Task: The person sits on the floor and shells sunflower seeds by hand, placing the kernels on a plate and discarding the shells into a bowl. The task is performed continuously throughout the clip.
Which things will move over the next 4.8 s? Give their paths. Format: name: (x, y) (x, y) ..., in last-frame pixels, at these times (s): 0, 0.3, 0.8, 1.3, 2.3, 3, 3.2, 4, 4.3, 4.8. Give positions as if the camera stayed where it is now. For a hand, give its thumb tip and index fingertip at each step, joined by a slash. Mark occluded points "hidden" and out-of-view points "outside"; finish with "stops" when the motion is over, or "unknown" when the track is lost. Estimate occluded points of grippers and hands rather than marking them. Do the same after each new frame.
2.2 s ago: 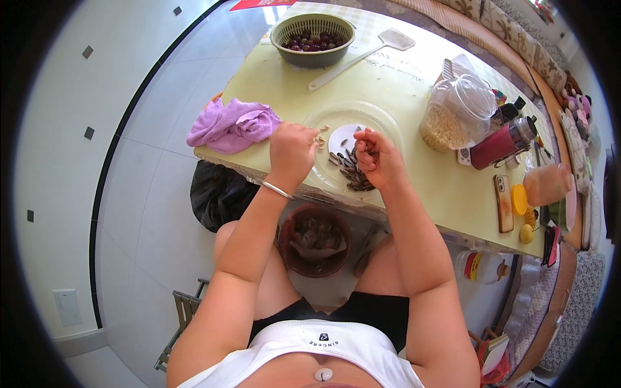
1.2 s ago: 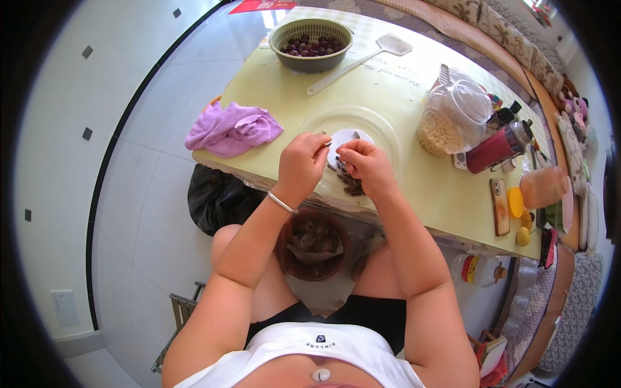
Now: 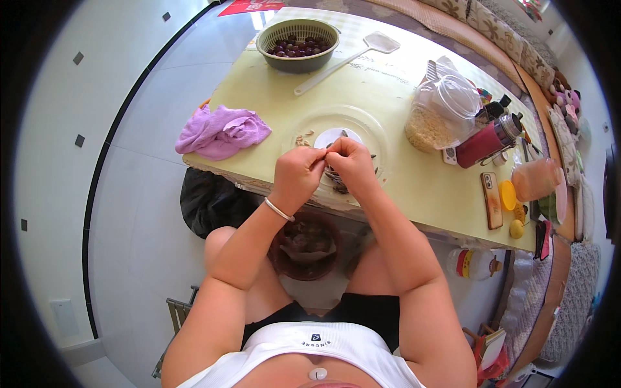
striped sunflower seed: hidden hidden hidden hidden hidden hidden (321, 144) (329, 155) stops
left hand: (322, 160)/(325, 150) (323, 157)/(325, 146) (320, 152)/(321, 143) (318, 149)/(320, 145) (302, 145)/(302, 135) (316, 155)/(317, 150) (317, 148)/(319, 140) (325, 160)/(327, 154) (326, 164)/(326, 160) (324, 163)/(323, 160)
right hand: (327, 154)/(328, 157) (330, 152)/(333, 154) (328, 151)/(331, 150) (337, 148)/(334, 146) (309, 208)/(305, 211) (320, 178)/(319, 179) (334, 156)/(333, 156) (330, 154)/(330, 156) stops

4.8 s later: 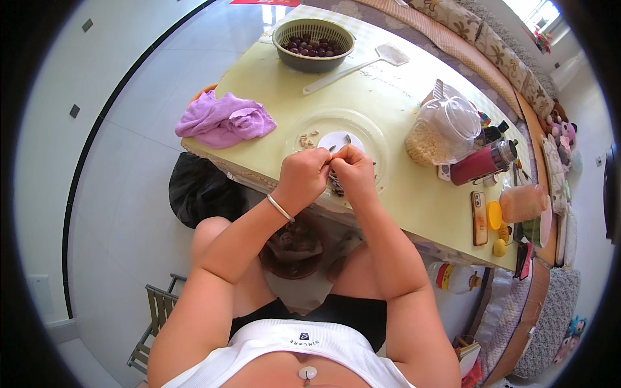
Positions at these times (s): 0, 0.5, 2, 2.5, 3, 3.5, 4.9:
striped sunflower seed: hidden hidden hidden hidden hidden (348, 154) (330, 151)
left hand: (326, 164)/(326, 161) (329, 163)/(332, 155) (310, 142)/(307, 140) (318, 156)/(320, 150) (333, 174)/(337, 170) (332, 173)/(333, 171) (326, 161)/(329, 153)
right hand: (332, 161)/(332, 162) (333, 157)/(335, 158) (320, 187)/(315, 185) (301, 239)/(293, 234) (315, 235)/(310, 235) (356, 148)/(353, 149) (330, 155)/(329, 157)

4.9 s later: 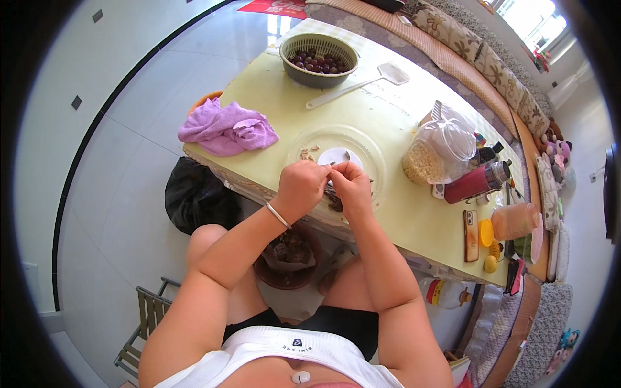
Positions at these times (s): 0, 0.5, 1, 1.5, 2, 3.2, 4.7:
left hand: (327, 176)/(330, 169) (328, 175)/(331, 165) (329, 172)/(328, 166) (324, 168)/(325, 165) (320, 164)/(322, 162) (321, 186)/(320, 178) (328, 184)/(333, 176)
right hand: (331, 171)/(330, 172) (333, 169)/(335, 171) (335, 169)/(336, 171) (332, 171)/(330, 170) (329, 172)/(330, 171) (336, 188)/(335, 183) (351, 176)/(354, 175)

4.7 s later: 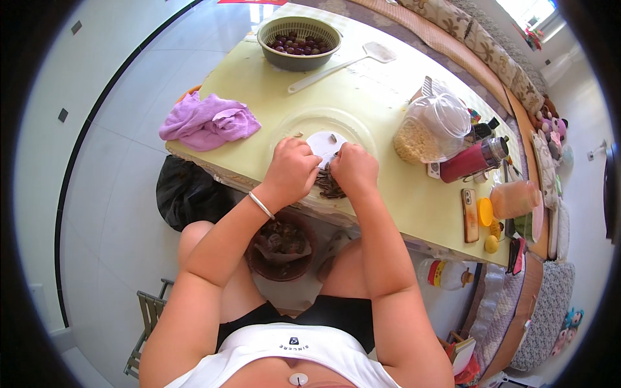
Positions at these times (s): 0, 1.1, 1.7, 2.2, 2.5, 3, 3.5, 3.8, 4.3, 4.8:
left hand: (315, 169)/(320, 160) (316, 157)/(321, 149) (313, 160)/(316, 154) (311, 160)/(314, 152) (313, 157)/(318, 147) (317, 159)/(320, 146) (315, 156)/(316, 146) (314, 155)/(313, 146) (315, 155)/(317, 151) (296, 142)/(297, 139)
right hand: (340, 159)/(343, 158) (322, 153)/(321, 155) (315, 154)/(319, 159) (313, 152)/(317, 158) (318, 151)/(317, 153) (320, 151)/(322, 155) (322, 153)/(323, 155) (323, 151)/(324, 151) (327, 149)/(327, 149) (339, 145)/(338, 143)

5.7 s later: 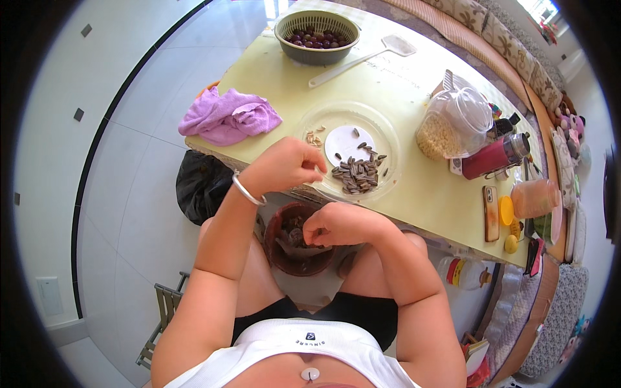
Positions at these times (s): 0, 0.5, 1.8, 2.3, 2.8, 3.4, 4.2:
left hand: (316, 181)/(319, 174) (335, 167)/(334, 164) (335, 154)/(339, 147) (336, 153)/(339, 145) (338, 152)/(340, 145) (338, 156)/(340, 151) (311, 139)/(308, 136)
right hand: (322, 244)/(314, 242) (350, 165)/(347, 170) (337, 151)/(341, 156) (343, 150)/(346, 153) (342, 146)/(342, 151) (343, 155)/(343, 158) (306, 249)/(298, 247)

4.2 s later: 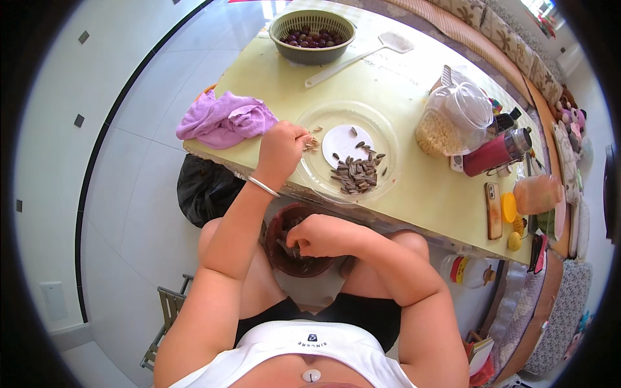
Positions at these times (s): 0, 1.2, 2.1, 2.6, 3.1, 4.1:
striped sunflower seed: hidden (336, 162) (341, 150) (336, 151) (340, 153) (334, 152)
left hand: (308, 139)/(305, 136) (334, 165)/(335, 157) (337, 162)/(340, 149) (335, 156)/(338, 144) (334, 149)/(337, 138) (332, 151)/(336, 145)
right hand: (306, 250)/(297, 248) (347, 166)/(349, 164) (340, 151)/(340, 152) (341, 149)/(340, 150) (352, 145)/(350, 143) (339, 149)/(337, 149)

